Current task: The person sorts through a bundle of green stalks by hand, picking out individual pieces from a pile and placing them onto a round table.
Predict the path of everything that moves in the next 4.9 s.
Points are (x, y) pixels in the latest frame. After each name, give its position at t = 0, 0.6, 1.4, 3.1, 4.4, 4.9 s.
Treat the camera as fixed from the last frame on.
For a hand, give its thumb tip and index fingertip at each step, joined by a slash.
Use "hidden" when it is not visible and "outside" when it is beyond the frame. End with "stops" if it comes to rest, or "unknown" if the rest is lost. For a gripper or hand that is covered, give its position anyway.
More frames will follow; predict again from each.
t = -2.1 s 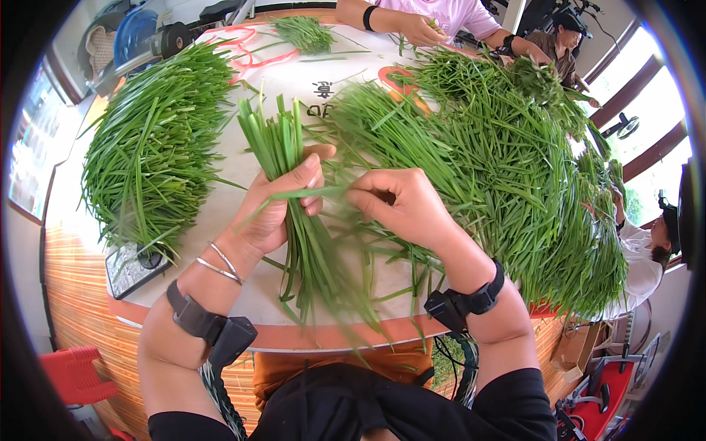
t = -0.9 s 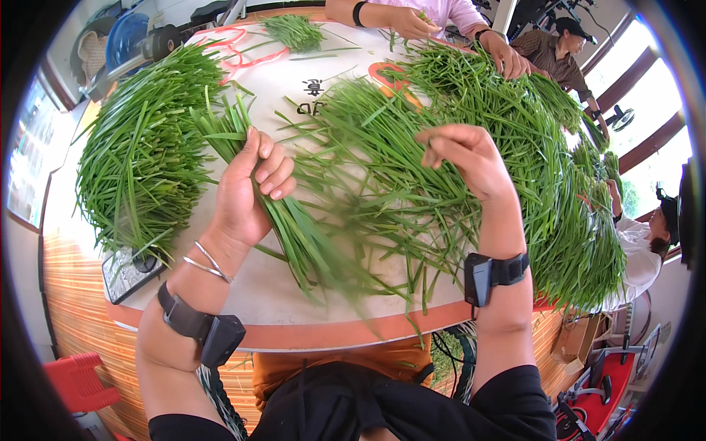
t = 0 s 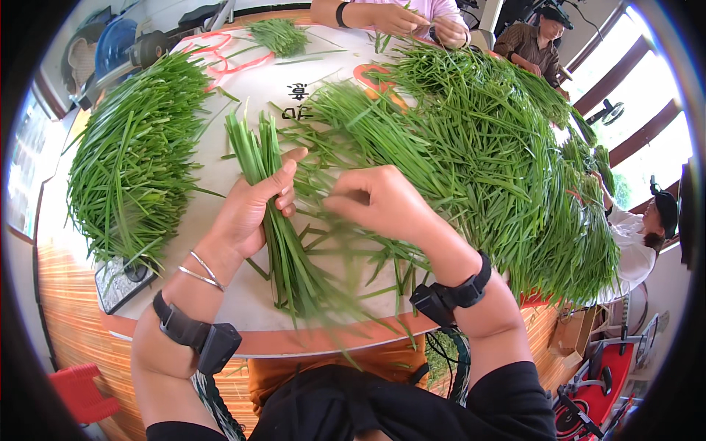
left hand: (293, 162)/(304, 160) (248, 143)/(260, 165) (255, 145)/(271, 144) (272, 151)/(286, 153) (240, 134)/(265, 161) (268, 145)/(284, 172)
right hand: (335, 200)/(338, 193) (331, 218)/(331, 211) (396, 177)/(393, 170) (383, 146)/(392, 140) (410, 129)/(411, 143) (388, 132)/(391, 133)

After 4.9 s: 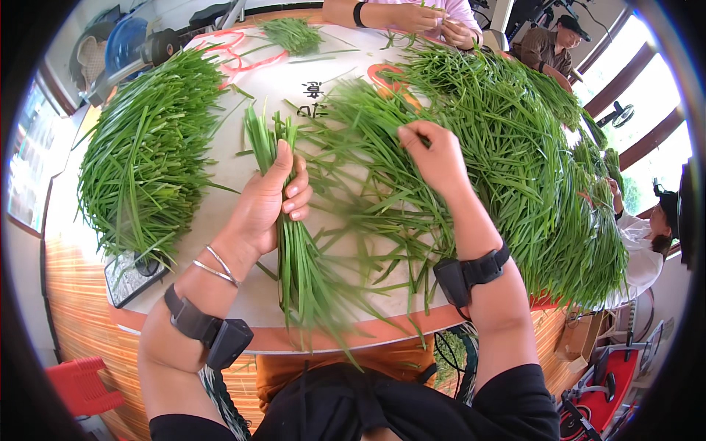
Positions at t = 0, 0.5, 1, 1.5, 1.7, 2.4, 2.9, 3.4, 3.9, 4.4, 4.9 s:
single green stalk: hidden hidden (388, 137) (336, 163) (332, 175) hidden hidden hidden hidden hidden hidden
single green stalk: hidden hidden hidden hidden hidden (365, 140) (312, 163) hidden hidden hidden hidden
left hand: (284, 142)/(300, 169) (309, 158)/(306, 169) (311, 162)/(313, 165) (321, 166)/(328, 164) (304, 159)/(318, 164) (309, 160)/(312, 162) (292, 143)/(317, 145) (255, 137)/(288, 153) (273, 136)/(279, 167) (305, 154)/(320, 155) (271, 137)/(282, 161)
right hand: (403, 131)/(405, 133) (435, 137)/(428, 133) (394, 145)/(399, 134) (354, 174)/(348, 167) (363, 191)/(357, 180) (376, 153)/(382, 149) (347, 197)/(354, 196) (347, 195)/(358, 205) (418, 131)/(423, 145) (362, 173)/(364, 167) (403, 155)/(404, 151)

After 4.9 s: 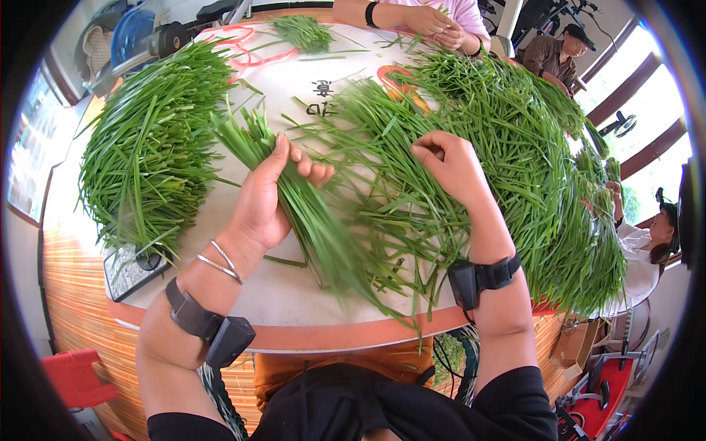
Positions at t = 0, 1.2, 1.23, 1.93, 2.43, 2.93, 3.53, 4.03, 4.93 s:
left hand: (282, 133)/(292, 157) (315, 151)/(323, 163) (318, 151)/(325, 163) (288, 135)/(300, 162) (325, 158)/(340, 164) (325, 161)/(314, 178) (309, 150)/(311, 151) (333, 177)/(327, 165) (320, 156)/(333, 160)
right hand: (412, 157)/(413, 153) (427, 132)/(433, 132) (430, 128)/(433, 129) (394, 184)/(402, 182) (387, 159)/(390, 154) (373, 216)/(364, 204) (376, 216)/(381, 211) (395, 151)/(400, 142) (394, 152)/(395, 148)

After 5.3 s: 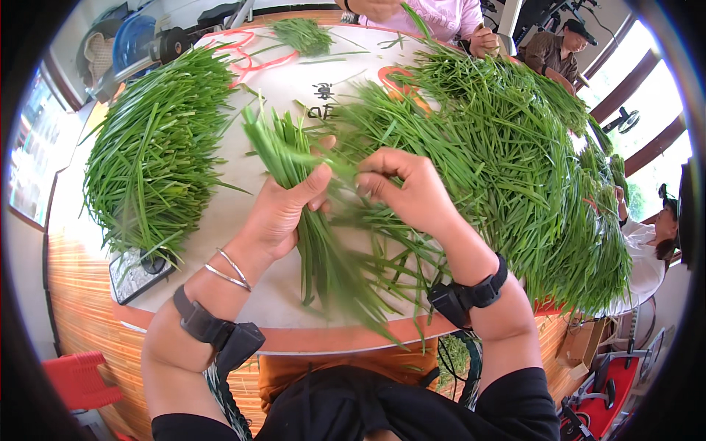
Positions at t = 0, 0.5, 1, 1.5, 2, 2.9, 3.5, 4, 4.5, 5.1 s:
left hand: (326, 166)/(333, 150) (271, 132)/(285, 163) (308, 152)/(324, 160) (310, 151)/(325, 173) (293, 143)/(302, 176) (315, 153)/(334, 155) (284, 140)/(293, 174) (288, 141)/(294, 173) (306, 149)/(322, 150) (303, 151)/(313, 138)
right hand: (364, 177)/(362, 175) (398, 180)/(397, 183) (389, 173)/(395, 160) (380, 162)/(383, 158) (416, 160)/(420, 158) (383, 166)/(382, 158) (413, 155)/(413, 154) (447, 172)/(437, 172) (428, 140)/(430, 143) (469, 129)/(463, 116)

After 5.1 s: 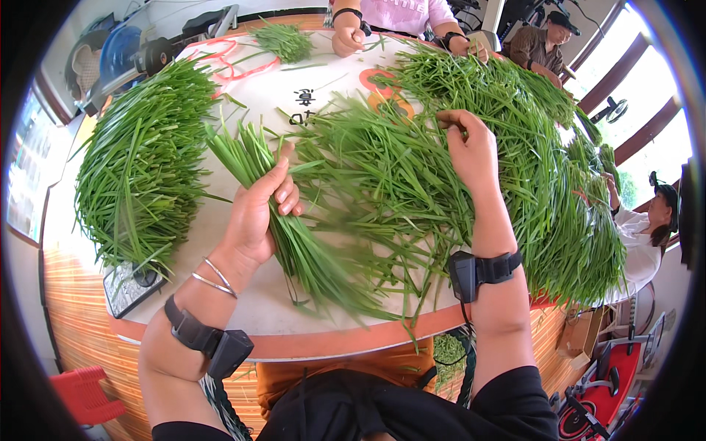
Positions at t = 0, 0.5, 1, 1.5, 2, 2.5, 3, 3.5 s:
single green stalk: hidden hidden (429, 84) (307, 161) hidden hidden hidden hidden
left hand: (285, 159)/(295, 145) (299, 183)/(311, 158) (301, 173)/(310, 165) (307, 169)/(317, 163) (249, 145)/(265, 172) (295, 161)/(309, 167) (295, 163)/(304, 183) (280, 153)/(291, 175)
right hand: (452, 128)/(445, 115) (417, 145)/(422, 141) (434, 117)/(434, 117) (355, 188)/(358, 183) (403, 267)/(401, 260) (414, 131)/(418, 129) (361, 210)/(356, 203) (453, 126)/(455, 123)

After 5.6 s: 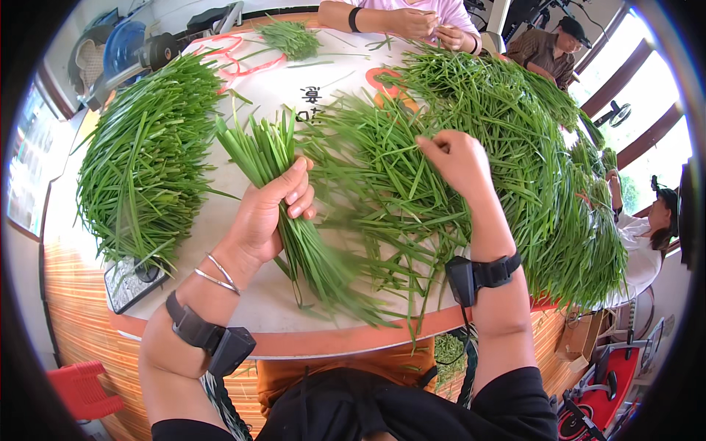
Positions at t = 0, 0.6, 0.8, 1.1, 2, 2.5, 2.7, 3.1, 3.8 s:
bundle of green stalks: (289, 217) (298, 224) (311, 230) (307, 231) (299, 222) (289, 219) stops
left hand: (302, 159)/(309, 169) (317, 175)/(346, 190) (344, 208)/(348, 212) (336, 195)/(340, 217) (320, 180)/(335, 189) (293, 152)/(299, 179) (293, 152)/(298, 176) (297, 154)/(303, 172) (311, 163)/(321, 167)
right hand: (435, 141)/(441, 140) (368, 197)/(359, 180) (371, 193)/(356, 177) (420, 145)/(419, 138) (417, 252)/(414, 241) (352, 180)/(364, 169) (364, 165)/(371, 160) (380, 171)/(383, 160) (386, 146)/(381, 149)

